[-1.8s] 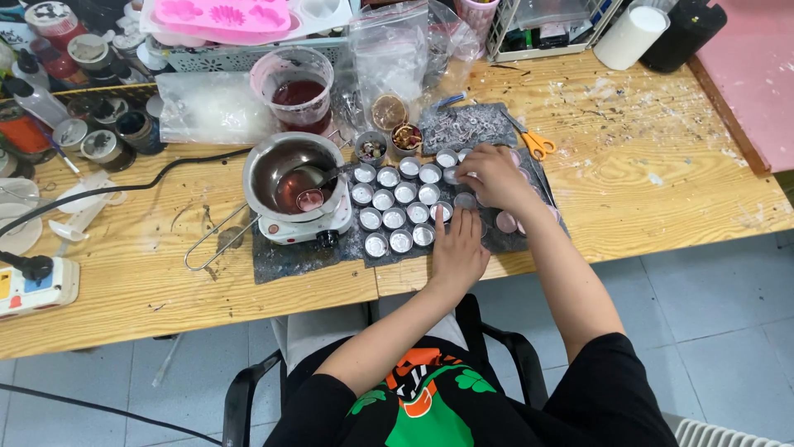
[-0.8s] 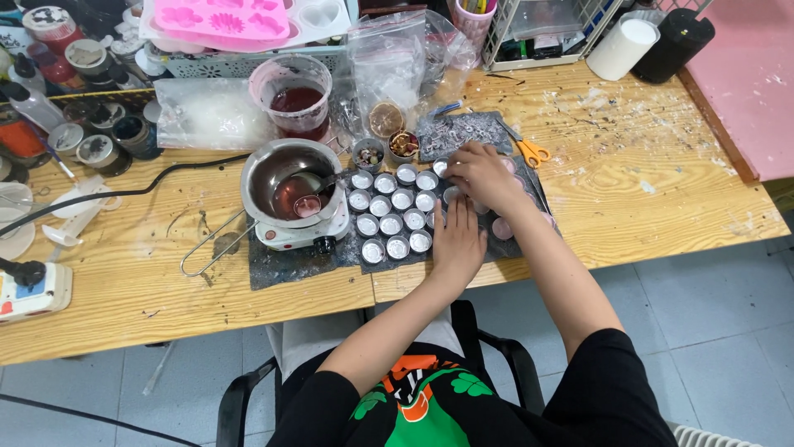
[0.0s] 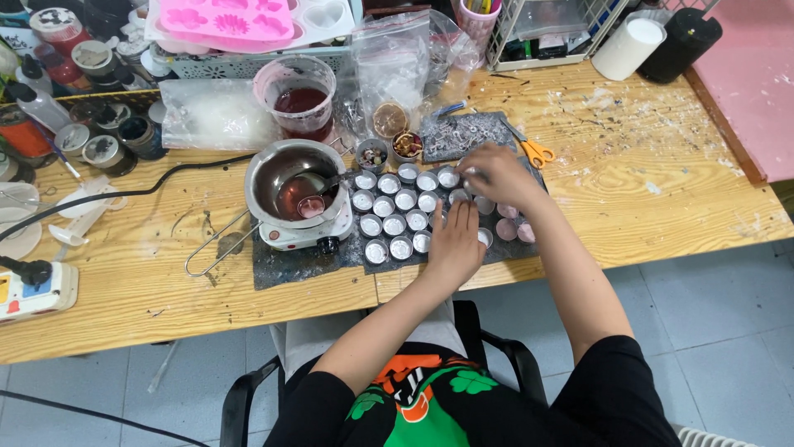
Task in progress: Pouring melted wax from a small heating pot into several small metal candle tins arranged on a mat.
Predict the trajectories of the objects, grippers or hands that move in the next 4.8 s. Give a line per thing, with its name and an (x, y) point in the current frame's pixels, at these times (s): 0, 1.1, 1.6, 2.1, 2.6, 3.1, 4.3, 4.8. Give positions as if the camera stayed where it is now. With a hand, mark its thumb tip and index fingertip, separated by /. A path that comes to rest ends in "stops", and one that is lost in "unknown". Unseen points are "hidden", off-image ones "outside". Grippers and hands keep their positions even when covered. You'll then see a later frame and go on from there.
left hand: (481, 243)/(471, 202) (479, 250)/(482, 217) (479, 251)/(485, 222) (482, 253)/(473, 225) (480, 253)/(471, 223) (489, 254)/(486, 219) (495, 244)/(492, 209) (512, 237)/(483, 203)
right hand: (468, 180)/(460, 173) (497, 247)/(507, 221) (500, 238)/(507, 215) (486, 221)/(489, 215) (496, 222)/(493, 217) (480, 201)/(478, 195) (495, 187)/(492, 180) (478, 176)/(474, 171)

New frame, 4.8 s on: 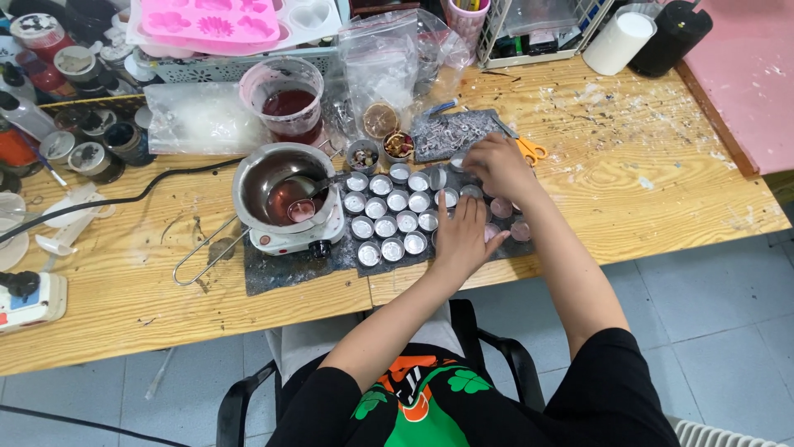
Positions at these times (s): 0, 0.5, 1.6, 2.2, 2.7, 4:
empty metal candle tin: (460, 161) (471, 151) hidden (466, 178) stops
left hand: (506, 233)/(477, 199) (507, 233)/(477, 197) (475, 257)/(457, 217) (411, 234)/(406, 215) (403, 227)/(405, 216) (384, 273)/(372, 250)
right hand: (471, 172)/(467, 168) (475, 160)/(473, 154) (420, 185)/(411, 175) (446, 224)/(441, 216) (436, 218)/(432, 210) (390, 208)/(378, 197)

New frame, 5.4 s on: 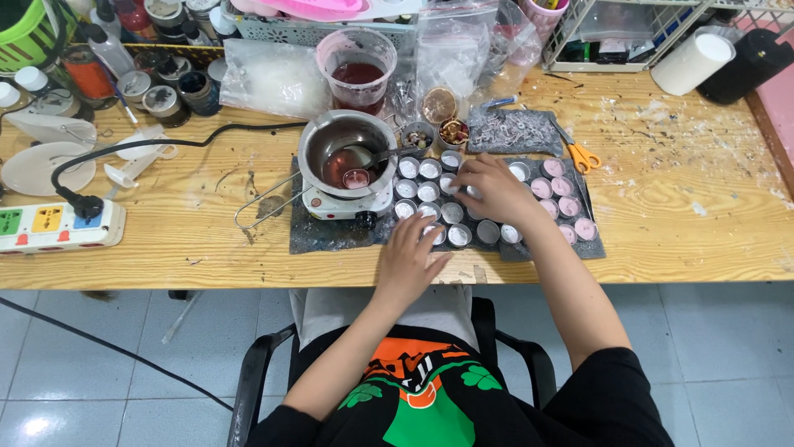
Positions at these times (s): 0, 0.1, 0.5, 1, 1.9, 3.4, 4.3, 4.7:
metal spoon: (382, 156) (382, 156) (382, 156) (382, 156) (382, 156) (373, 152) (370, 166) (370, 173)
left hand: (450, 257)/(438, 227) (462, 258)/(452, 227) (457, 248)/(455, 227) (461, 247)/(458, 223) (486, 247)/(475, 232) (266, 205)/(206, 189) (267, 190)/(264, 177) (265, 191)/(264, 181)
right hand: (459, 199)/(454, 188) (456, 202)/(453, 191) (461, 207)/(460, 200) (461, 184)/(455, 179) (519, 233)/(517, 219) (379, 146)/(372, 140) (372, 152)/(375, 154) (430, 164)/(425, 152)

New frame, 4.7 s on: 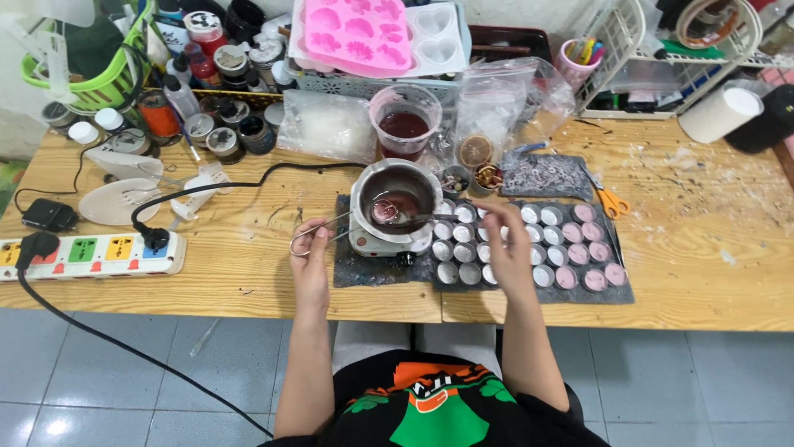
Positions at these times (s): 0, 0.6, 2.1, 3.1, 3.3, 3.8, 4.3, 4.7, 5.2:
metal tweezers: (617, 246) (617, 243) (396, 202) (410, 208) (420, 225) (438, 240) stops
small metal candle tin with wax residue: (386, 211) (386, 211) (388, 214) (389, 214) (400, 224) (411, 223) stops
left hand: (323, 232)/(322, 222) (314, 233)/(283, 222) (343, 247)/(329, 224) (343, 250)/(330, 227) (345, 250)/(330, 228) (346, 254)/(332, 232) stops
right hand: (485, 217)/(479, 205) (615, 244)/(622, 242) (413, 210)/(414, 209) (409, 211)/(424, 205) (423, 234)/(438, 233) (442, 247)/(450, 247) stops

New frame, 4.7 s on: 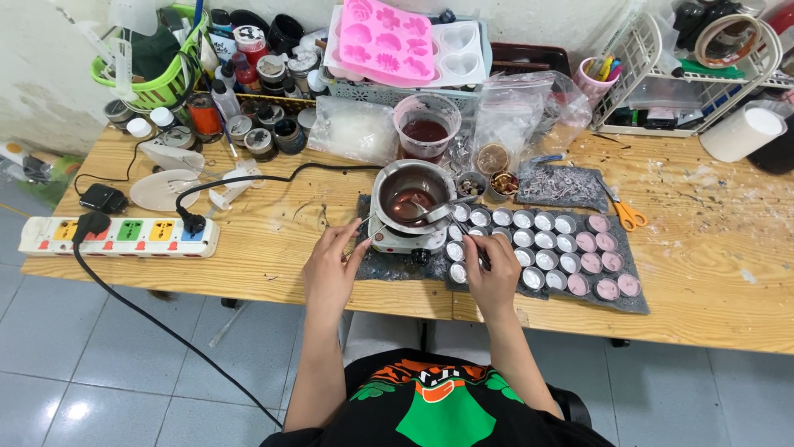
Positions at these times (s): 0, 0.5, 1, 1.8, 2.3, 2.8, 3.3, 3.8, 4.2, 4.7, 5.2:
metal tweezers: (462, 230) (460, 232) (466, 236) (615, 213) (617, 221) (628, 214) (626, 264) (629, 265) (629, 242) (442, 207) (601, 250)
small metal candle tin with wax residue: (435, 215) (430, 217) (434, 220) (581, 210) (589, 221) stops
tin of pink wax: (578, 284) (578, 284) (578, 284) (578, 284) (578, 284) (578, 284) (578, 284) (581, 280) (562, 236) (407, 211) (399, 209)
left hand: (369, 243)/(358, 222) (369, 243)/(360, 222) (378, 242)/(363, 219) (381, 242)/(369, 221) (383, 241)/(368, 220) (382, 243)/(366, 222) (381, 243)/(364, 219) (382, 244)/(365, 220) (381, 246)/(365, 222) (378, 244)/(364, 221) (413, 250)/(404, 235)
right hand: (466, 239)/(472, 239) (461, 237)/(467, 237) (468, 241)/(473, 242) (614, 217)/(622, 220) (619, 223)/(629, 225) (619, 215)/(626, 210) (615, 258)/(625, 260) (620, 261)/(626, 259) (630, 233)/(638, 230) (430, 206)/(435, 199) (576, 249)/(584, 234)

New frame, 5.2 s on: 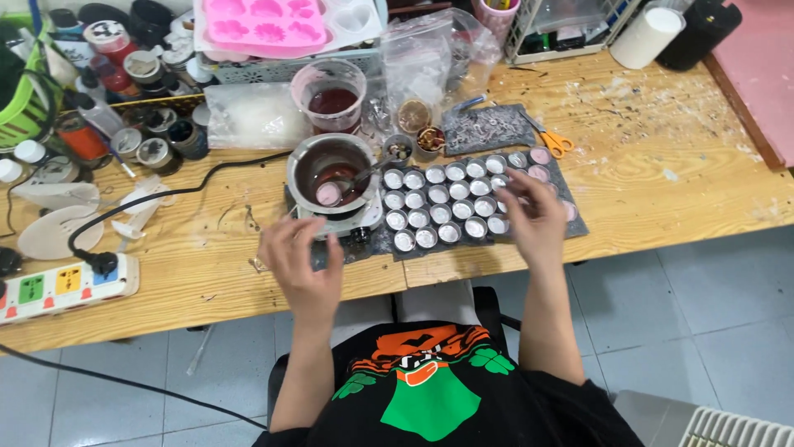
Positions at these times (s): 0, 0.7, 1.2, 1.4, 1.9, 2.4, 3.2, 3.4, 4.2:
metal spoon: (365, 175) (365, 175) (365, 175) (365, 175) (365, 175) (361, 179) (349, 174) (344, 170) (329, 169)
metal tweezers: (524, 189) (585, 210) (604, 184) (586, 179) (555, 193) stops
left hand: (337, 234)/(322, 222) (526, 252)/(523, 228) (543, 252)/(538, 226) (535, 253)/(531, 228) (358, 246)/(354, 225) (277, 249)/(253, 231) (278, 246)/(272, 233) (280, 246)/(273, 232) (276, 243)/(263, 227)
right hand: (500, 193)/(505, 176) (561, 216)/(575, 224) (580, 197)/(593, 209) (581, 190)/(593, 197) (465, 186)/(472, 161) (363, 174)/(358, 165) (343, 167)/(352, 168) (344, 167)/(350, 165) (324, 175)/(319, 166)

